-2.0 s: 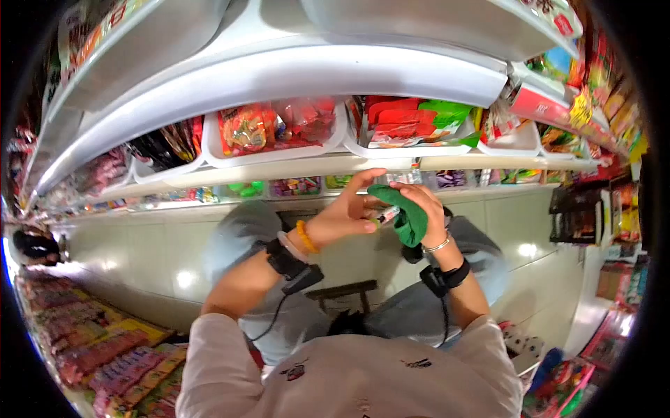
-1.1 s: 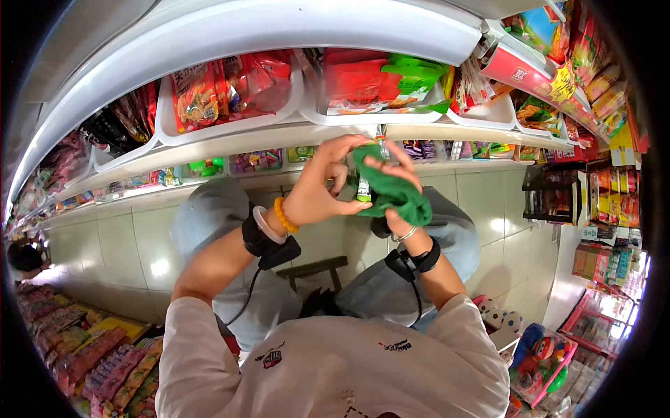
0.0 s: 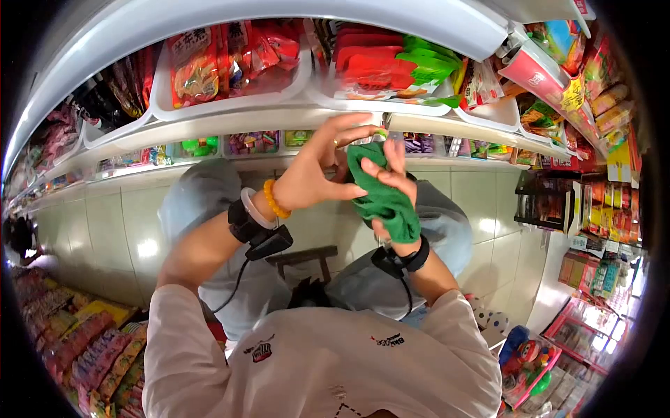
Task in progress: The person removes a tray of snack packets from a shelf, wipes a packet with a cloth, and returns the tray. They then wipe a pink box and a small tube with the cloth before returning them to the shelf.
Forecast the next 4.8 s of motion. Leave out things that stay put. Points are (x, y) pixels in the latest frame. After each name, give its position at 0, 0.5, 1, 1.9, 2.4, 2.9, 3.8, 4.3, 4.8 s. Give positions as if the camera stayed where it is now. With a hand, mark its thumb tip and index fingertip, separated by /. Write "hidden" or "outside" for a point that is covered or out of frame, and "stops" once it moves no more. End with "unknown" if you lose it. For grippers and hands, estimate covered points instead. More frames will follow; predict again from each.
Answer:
green cloth: (383, 194) (412, 155) (381, 181) (382, 183) (393, 185) (395, 186) (392, 185) (394, 182) (393, 177)
small white tube with green ends: (366, 139) (368, 137) (369, 161) hidden hidden hidden hidden hidden hidden
left hand: (359, 188)/(360, 117) (357, 159)/(368, 128) (369, 174)/(371, 122) (376, 171)/(378, 151) (386, 177)/(388, 155) (387, 177)/(389, 154) (385, 174)/(384, 151) (389, 172)/(387, 147) (389, 168)/(389, 144)
right hand: (369, 219)/(374, 175) (428, 167)/(435, 126) (380, 179)/(391, 128) (417, 324)/(437, 321) (444, 334)/(464, 328) (442, 347)/(460, 338) (427, 349)/(446, 337) (379, 318)/(405, 314) (407, 336)/(429, 331)

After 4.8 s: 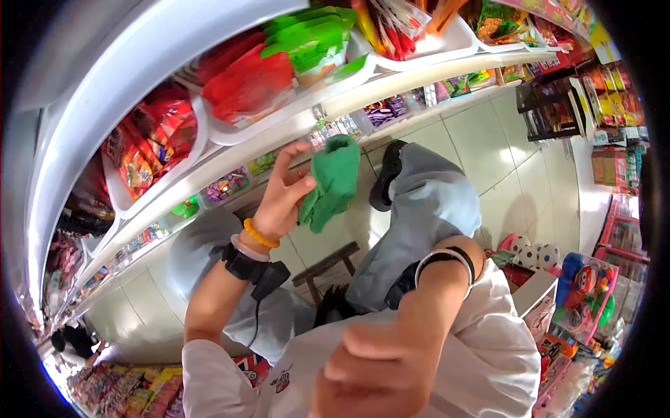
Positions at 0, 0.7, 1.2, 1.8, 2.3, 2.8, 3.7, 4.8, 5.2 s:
green cloth: (332, 181) (301, 180) (313, 171) (305, 203) (313, 193) (323, 196) (341, 197) (340, 148) (327, 189)
small white tube with green ends: hidden (286, 191) (273, 175) (288, 171) (301, 201) (275, 170) (310, 180) hidden hidden
left hand: (317, 177)/(317, 145) (293, 225)/(259, 168) (295, 208)/(241, 162) (291, 208)/(271, 165) (307, 216)/(290, 169) (290, 204)/(270, 157) (314, 217)/(302, 194) (290, 207)/(290, 194) (303, 212)/(296, 194)
right hand: (316, 393)/(342, 390) (277, 169)/(278, 150) (327, 108)/(291, 122) (277, 198)/(268, 164) (289, 162)/(286, 155) (301, 178)/(296, 175) (316, 182)/(312, 175) (319, 130)/(321, 114) (304, 170)/(306, 159)

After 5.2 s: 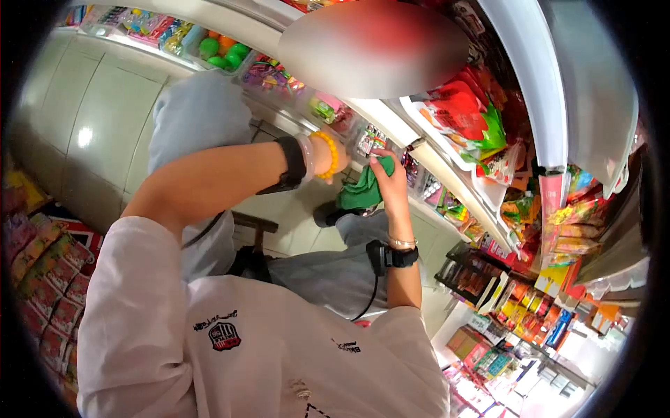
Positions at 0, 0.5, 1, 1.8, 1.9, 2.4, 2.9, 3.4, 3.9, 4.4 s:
green cloth: (366, 186) (377, 181) (357, 167) (365, 167) (366, 166) (364, 165) (375, 174) (357, 175) (361, 175) (348, 171)
left hand: (328, 179)/(333, 161) (366, 183)/(358, 171) (340, 166)/(342, 151) (322, 125)/(320, 118) (318, 124)/(316, 115) (326, 124)/(330, 120) (369, 158)/(370, 150) (359, 169)/(366, 169) (331, 118)/(356, 111) (338, 152)/(360, 144)
right hand: (373, 160)/(375, 154) (405, 163)/(397, 157) (369, 167)/(367, 160) (379, 170)/(377, 162) (379, 170)/(377, 161) (379, 168)/(377, 159) (374, 175)/(385, 169) (361, 171)/(377, 167) (375, 172)/(374, 172) (362, 166)/(363, 168)

